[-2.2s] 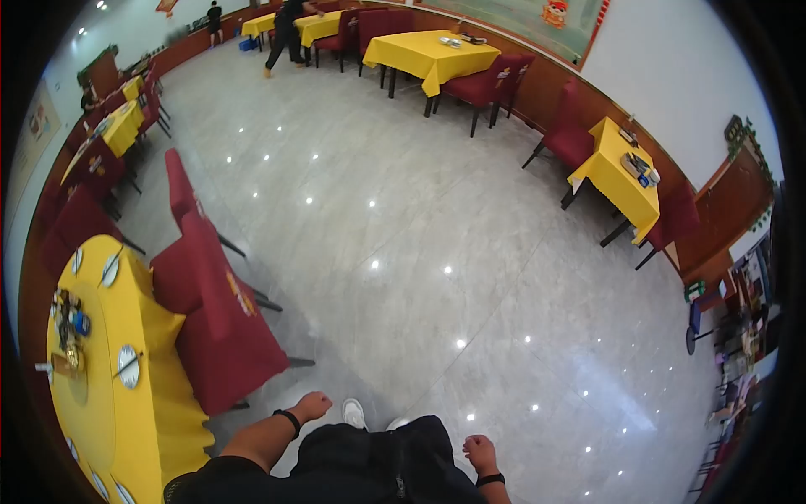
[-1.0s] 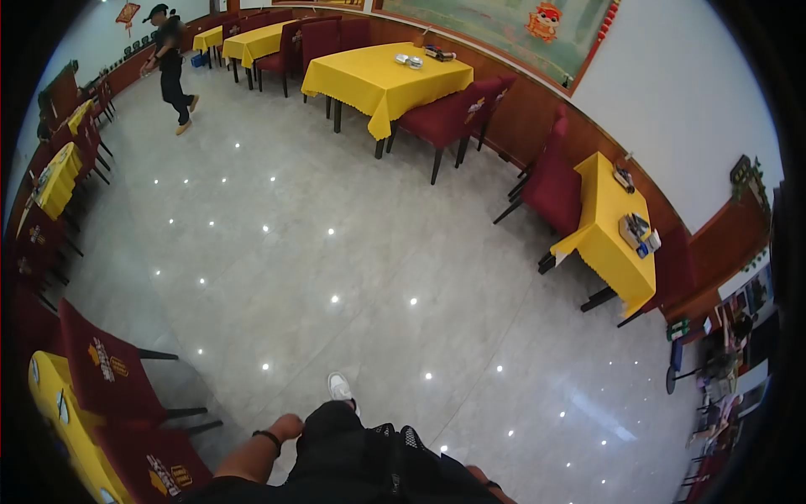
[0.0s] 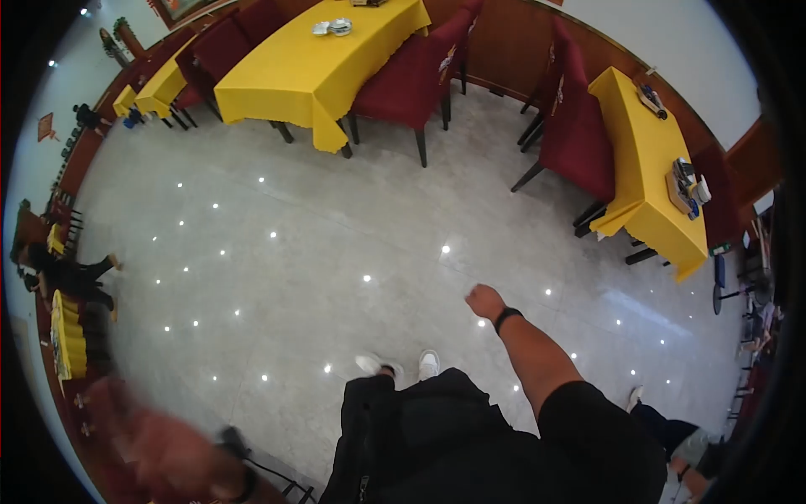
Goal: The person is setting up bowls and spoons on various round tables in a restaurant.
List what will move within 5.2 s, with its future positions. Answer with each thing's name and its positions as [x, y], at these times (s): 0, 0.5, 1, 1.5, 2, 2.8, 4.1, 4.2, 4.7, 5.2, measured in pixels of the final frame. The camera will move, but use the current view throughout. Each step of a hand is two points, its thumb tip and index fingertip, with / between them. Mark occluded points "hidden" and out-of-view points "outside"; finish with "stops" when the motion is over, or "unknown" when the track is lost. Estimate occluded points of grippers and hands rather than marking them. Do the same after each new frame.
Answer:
stack of patterned bowls with white spoons: [321, 29] [321, 29] [321, 29] [321, 29] [321, 29] [323, 29] [304, 64] [297, 69] [272, 108] [247, 177]
gray-patterned white bowl: [340, 25] [340, 25] [340, 25] [340, 25] [340, 25] [342, 28] [334, 37] [334, 45] [302, 65] [253, 114]
white ceramic soup spoon: hidden hidden [344, 29] [344, 29] [344, 29] [346, 31] [341, 36] [341, 42] [305, 61] [253, 109]
left hand: [166, 443]/[138, 398] [278, 204]/[278, 179] [269, 276]/[269, 283] [256, 176]/[254, 187] [261, 106]/[262, 110] [314, 39]/[312, 46] [298, 76]/[296, 82] [293, 80]/[292, 88] [274, 123]/[275, 132] [252, 194]/[256, 202]
right hand: [466, 302]/[472, 303] [451, 303]/[462, 306] [390, 232]/[399, 239] [363, 121]/[368, 125] [341, 55]/[343, 60] [344, 39]/[350, 43] [341, 44]/[341, 48] [342, 49]/[343, 53] [315, 71]/[313, 77] [263, 112]/[260, 120]

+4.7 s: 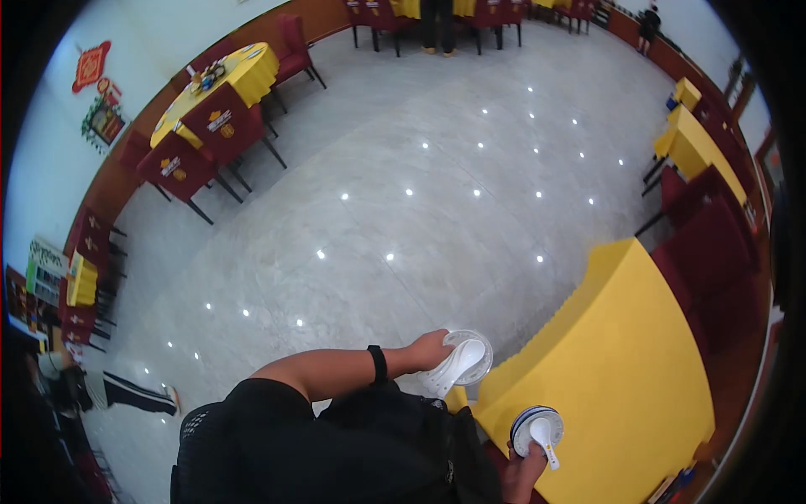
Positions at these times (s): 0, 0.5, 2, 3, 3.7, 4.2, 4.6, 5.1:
stack of patterned bowls with white spoons: [462, 359] [345, 288] [305, 111] [286, 76] [252, 66] [243, 68] [238, 75] [231, 76]
gray-patterned white bowl: [539, 432] [464, 328] [370, 94] [329, 51] [296, 43] [275, 43] [255, 51] [246, 58]
white ceramic soup spoon: [544, 438] [469, 330] [372, 88] [329, 47] [296, 40] [275, 40] [255, 48] [246, 55]
left hand: [447, 350]/[443, 345] [336, 283]/[336, 284] [299, 117]/[300, 122] [283, 81]/[284, 84] [249, 69]/[250, 72] [240, 71]/[241, 74] [236, 78]/[237, 81] [229, 79]/[231, 83]
right hand: [518, 444]/[523, 433] [464, 342]/[470, 330] [375, 97]/[377, 103] [333, 53]/[333, 57] [299, 44]/[300, 48] [279, 44]/[279, 47] [260, 52]/[259, 55] [251, 59]/[250, 62]

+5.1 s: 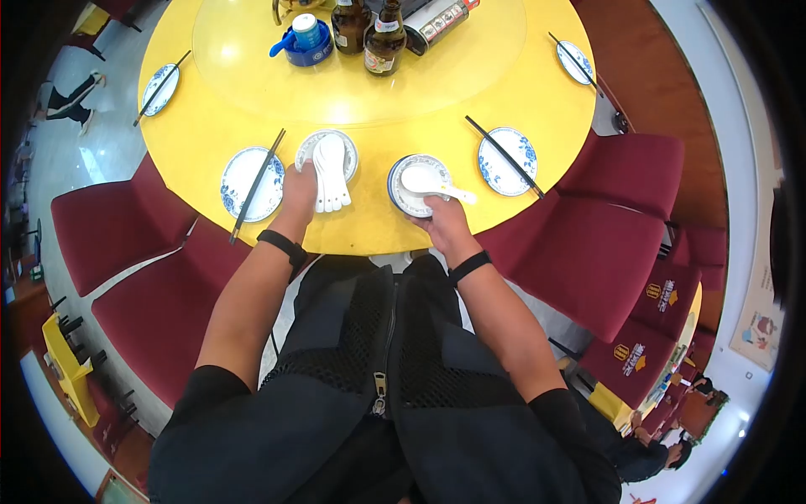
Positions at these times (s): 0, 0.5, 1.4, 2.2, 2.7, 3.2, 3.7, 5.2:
gray-patterned white bowl: [421, 185] [419, 181] [426, 180] [424, 180] [425, 181] [426, 182] [441, 181] [580, 66]
blue-rimmed white bowl: hidden hidden hidden hidden hidden hidden [413, 183] [432, 173]
white ceramic soup spoon: [432, 184] [427, 181] [431, 180] [428, 189] [426, 181] [443, 143] [465, 147] [596, 79]
left hand: [308, 162]/[310, 165] [307, 171]/[309, 172] [410, 189]/[393, 170] [404, 185]/[395, 172] [412, 188]/[395, 172] [405, 184]/[394, 174] [404, 181]/[394, 176] [393, 189]/[382, 185]
right hand: [426, 199]/[423, 187] [426, 189]/[420, 181] [445, 199]/[437, 192] [441, 210]/[444, 170] [446, 204]/[445, 177] [437, 174]/[454, 171] [452, 175]/[456, 177] [581, 73]/[579, 79]

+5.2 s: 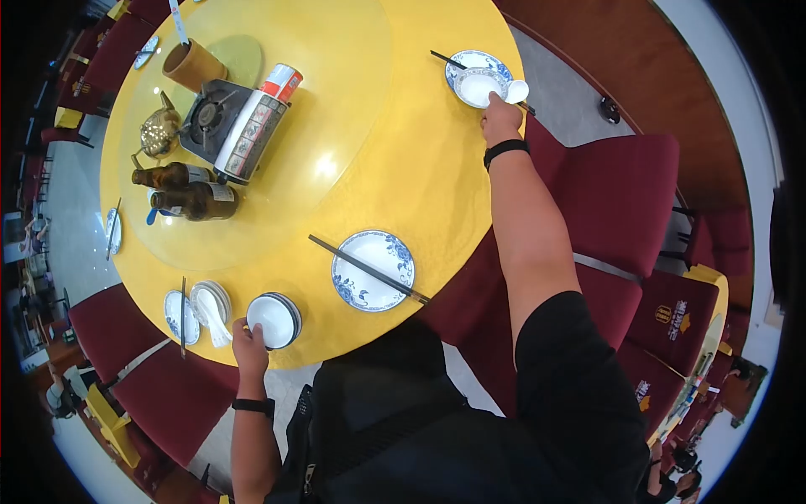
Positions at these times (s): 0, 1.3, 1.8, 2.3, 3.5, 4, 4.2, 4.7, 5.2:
blue-rimmed white bowl: [270, 320] [321, 313] [359, 290] stops
white ceramic soup spoon: [516, 92] [493, 184] [497, 244] [501, 166] [398, 233] [369, 292] [384, 295] [299, 302] [299, 297]
left hand: [257, 326]/[251, 322] [300, 312]/[297, 307] [341, 292]/[334, 287] [346, 294]/[337, 287] [266, 341]/[254, 334] [270, 326]/[258, 323] [268, 325]/[260, 323] [272, 324]/[267, 320] [252, 326]/[274, 322]
right hand: [490, 92]/[491, 101] [477, 200]/[477, 214] [481, 261]/[479, 269] [493, 186]/[496, 188] [412, 253]/[415, 240] [385, 311]/[388, 297] [392, 317]/[397, 304] [294, 333]/[320, 322] [296, 325]/[309, 316]

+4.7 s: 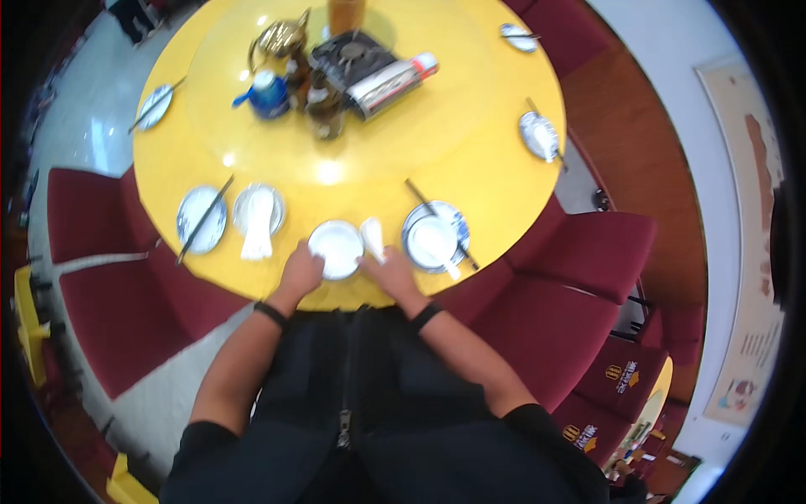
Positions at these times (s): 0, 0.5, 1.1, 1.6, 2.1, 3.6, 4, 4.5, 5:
blue-rimmed white bowl: [335, 248] [338, 260] [344, 312] [423, 416] [483, 496] [661, 318] [657, 281] [661, 215] [643, 138]
blue-rimmed white bowl: hidden hidden hidden [385, 377] [489, 468] [666, 323] [683, 246] [665, 177] [638, 130]
white ceramic soup spoon: [373, 237] [366, 236] [381, 296] [464, 405] [493, 501] [671, 317] [668, 276] [670, 206] [647, 127]
left hand: [318, 257]/[309, 253] [308, 246]/[323, 254] [322, 299]/[328, 291] [371, 377]/[386, 361] [484, 464]/[495, 452] [663, 324]/[660, 314] [679, 247]/[676, 239] [662, 181]/[656, 175] [637, 139]/[631, 135]
right hand: [358, 263]/[380, 264] [353, 261]/[363, 259] [360, 320]/[365, 317] [439, 423]/[443, 412] [479, 499]/[480, 494] [665, 323]/[662, 320] [663, 284]/[660, 282] [668, 214]/[664, 214] [650, 138]/[646, 137]

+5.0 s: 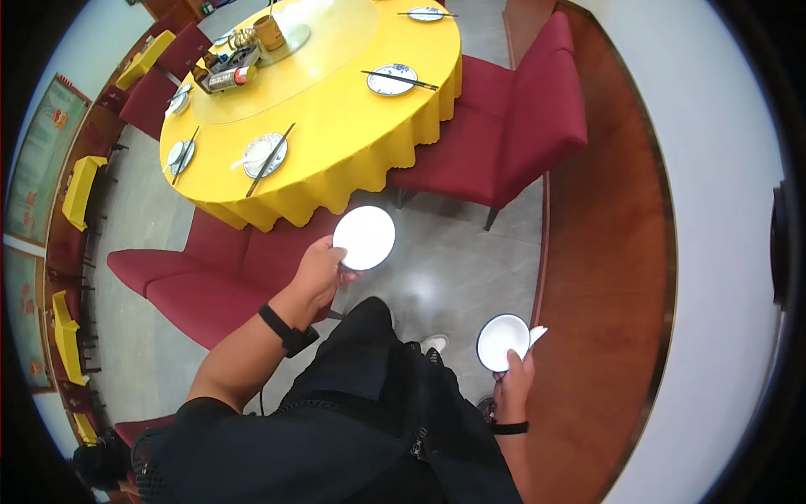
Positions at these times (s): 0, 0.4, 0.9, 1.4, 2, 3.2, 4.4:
blue-rimmed white bowl: [504, 343] [504, 243] [472, 94] [462, 51] [444, 9] [428, 3] outside
blue-rimmed white bowl: [364, 238] [390, 111] [388, 76] stops
white ceramic soup spoon: [536, 335] [537, 248] [506, 99] [479, 48] [461, 4] outside [388, 56]
left hand: [346, 249]/[357, 240] [376, 127]/[373, 122] [378, 88]/[376, 88] [378, 86]/[373, 88] [369, 91]/[357, 100] [359, 156]/[341, 164] [360, 204]/[345, 206]
right hand: [510, 353]/[512, 348] [515, 284]/[517, 285] [505, 145]/[507, 148] [481, 77]/[480, 80] [452, 19]/[453, 22] [441, 3]/[448, 7] [402, 71]/[401, 66]

